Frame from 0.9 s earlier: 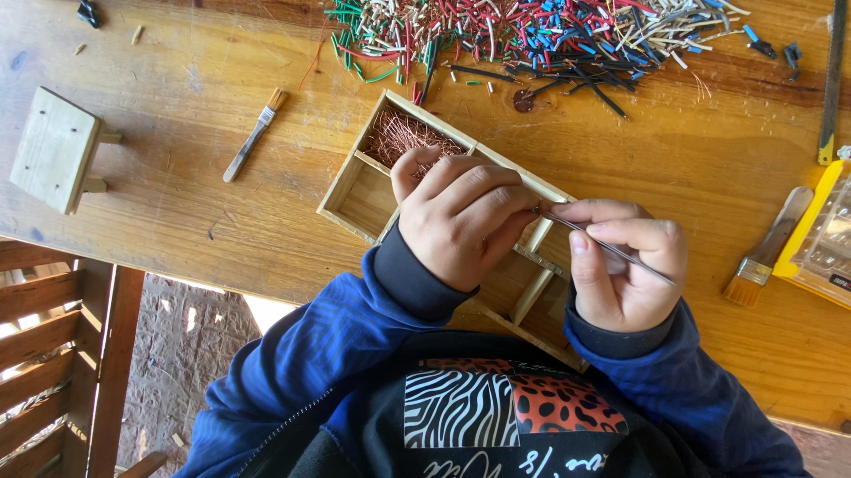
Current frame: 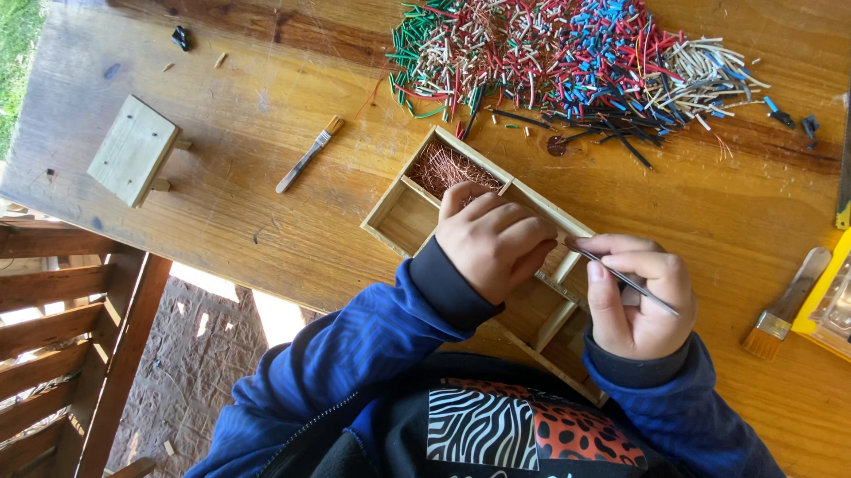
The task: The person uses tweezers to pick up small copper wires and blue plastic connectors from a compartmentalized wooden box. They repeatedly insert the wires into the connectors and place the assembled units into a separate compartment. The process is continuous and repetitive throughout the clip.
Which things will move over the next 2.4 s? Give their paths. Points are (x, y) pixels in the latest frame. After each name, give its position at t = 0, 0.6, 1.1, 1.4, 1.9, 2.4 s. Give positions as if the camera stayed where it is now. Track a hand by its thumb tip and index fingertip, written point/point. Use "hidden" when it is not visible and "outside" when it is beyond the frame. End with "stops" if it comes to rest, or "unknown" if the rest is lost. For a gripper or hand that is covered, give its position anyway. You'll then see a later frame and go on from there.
small blue plastic connector: hidden hidden hidden (554, 245) (537, 242) (518, 240)
left hand: (554, 239)/(550, 234) (548, 234)/(551, 232) (555, 245)/(549, 237) (556, 243)/(551, 234) (531, 230)/(544, 237) (513, 244)/(513, 230)
right hand: (600, 261)/(613, 262) (587, 277)/(604, 278) (581, 270)/(593, 276) (584, 263)/(595, 272) (578, 259)/(595, 264) (573, 261)/(586, 261)

